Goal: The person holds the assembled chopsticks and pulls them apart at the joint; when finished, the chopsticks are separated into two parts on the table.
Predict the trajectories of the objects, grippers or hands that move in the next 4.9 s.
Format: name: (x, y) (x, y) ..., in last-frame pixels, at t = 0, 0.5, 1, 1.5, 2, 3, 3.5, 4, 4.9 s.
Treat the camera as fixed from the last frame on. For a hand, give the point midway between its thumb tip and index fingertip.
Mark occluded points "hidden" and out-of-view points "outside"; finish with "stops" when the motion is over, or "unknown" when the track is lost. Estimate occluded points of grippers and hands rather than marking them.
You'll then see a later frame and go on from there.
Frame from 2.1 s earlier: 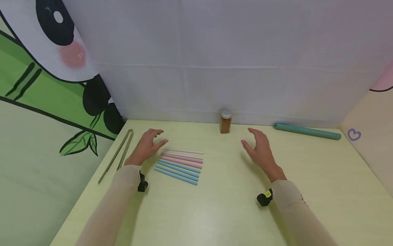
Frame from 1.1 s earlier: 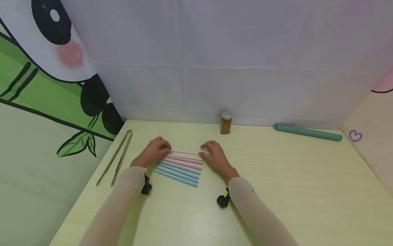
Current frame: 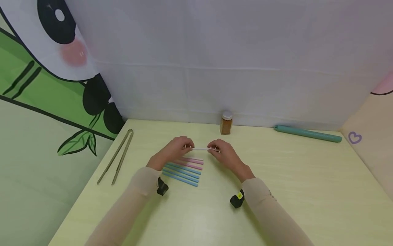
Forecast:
thin pale pink chopstick half: (193, 148) (204, 148) (212, 144) (216, 143) (183, 137) (242, 148) (241, 149) (242, 149) (236, 150)
thin pale pink chopstick half: (209, 149) (216, 149) (223, 145) (227, 143) (271, 142) (260, 149) (259, 149) stops
left hand: (188, 149) (203, 150) (208, 145) (212, 144) (181, 138) (233, 147) (232, 148) (233, 148) (210, 137)
right hand: (203, 149) (208, 150) (215, 146) (220, 145) (263, 143) (250, 148) (248, 149) (247, 149) (240, 139)

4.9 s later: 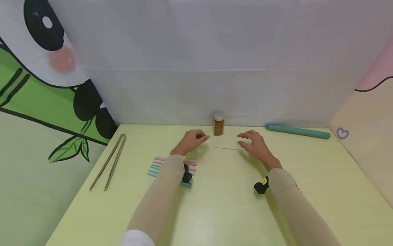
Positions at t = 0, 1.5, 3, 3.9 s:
slim light pink chopstick half: (161, 158) (168, 159) (187, 155) (194, 151)
slim light pink chopstick half: (190, 161) (186, 162) (198, 156) (204, 152)
left hand: (203, 138) (157, 155) (184, 155) (190, 151)
right hand: (232, 139) (189, 160) (192, 155) (199, 152)

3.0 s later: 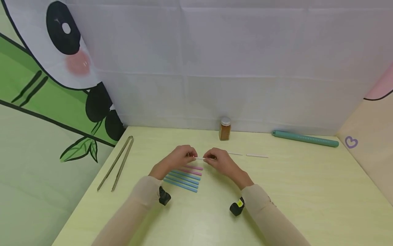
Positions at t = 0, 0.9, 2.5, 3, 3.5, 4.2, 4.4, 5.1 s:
slim light pink chopstick half: (194, 158) (201, 154) hidden (166, 149) (209, 150) (234, 160) stops
slim light pink chopstick half: (206, 159) (212, 155) hidden (273, 155) (267, 157) (256, 161) stops

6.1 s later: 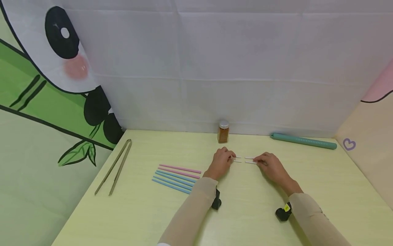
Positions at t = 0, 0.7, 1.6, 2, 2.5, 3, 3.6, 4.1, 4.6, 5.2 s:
thick pink chopstick half: (170, 166) (170, 166) (174, 168) (175, 167) (181, 164) (190, 164) (193, 162) (196, 161) (164, 154) (186, 156)
thick pink chopstick half: (191, 170) (191, 170) (190, 171) (191, 170) (195, 164) (199, 165) (202, 163) (205, 162) (239, 156) (256, 162)
left hand: (228, 157) (183, 148) (170, 165) (170, 165) (180, 164) (186, 164) (189, 161) (192, 160) (160, 155) (182, 157)
right hand: (249, 162) (230, 154) (192, 169) (193, 170) (191, 164) (193, 165) (197, 163) (201, 162) (232, 157) (251, 163)

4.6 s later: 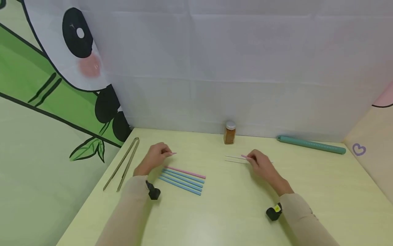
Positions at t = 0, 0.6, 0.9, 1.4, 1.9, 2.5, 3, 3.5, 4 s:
thick pink chopstick half: (171, 153) (193, 156) (227, 165) (237, 167) (238, 167) (241, 166) (236, 166) stops
thick pink chopstick half: (246, 157) (263, 164) (260, 170) (261, 169) (260, 169) (261, 168) (263, 171) stops
left hand: (166, 154) (189, 157) (219, 164) (230, 166) (232, 165) (233, 164) (221, 150) (178, 155) (171, 165)
right hand: (238, 158) (257, 165) (254, 169) (255, 169) (255, 169) (256, 168) (251, 161) (225, 162) (200, 171)

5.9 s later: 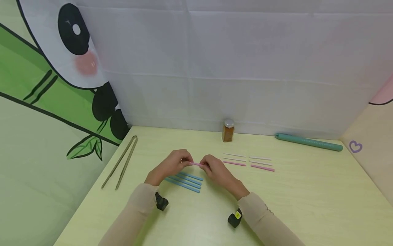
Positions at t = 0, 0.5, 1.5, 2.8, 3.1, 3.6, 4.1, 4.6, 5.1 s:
thick pink chopstick half: (192, 163) (165, 155) (215, 166) (235, 174) (235, 174) (243, 169) (252, 146) stops
thick pink chopstick half: (202, 165) (224, 159) (259, 174) (259, 177) (259, 177) (261, 171) (265, 162) (269, 154) (269, 154)
left hand: (187, 164) (163, 156) (211, 165) (230, 171) (230, 171) (232, 163) (206, 142) (176, 147) (172, 157)
right hand: (195, 165) (217, 160) (253, 175) (254, 176) (254, 175) (255, 169) (244, 150) (218, 154) (205, 161)

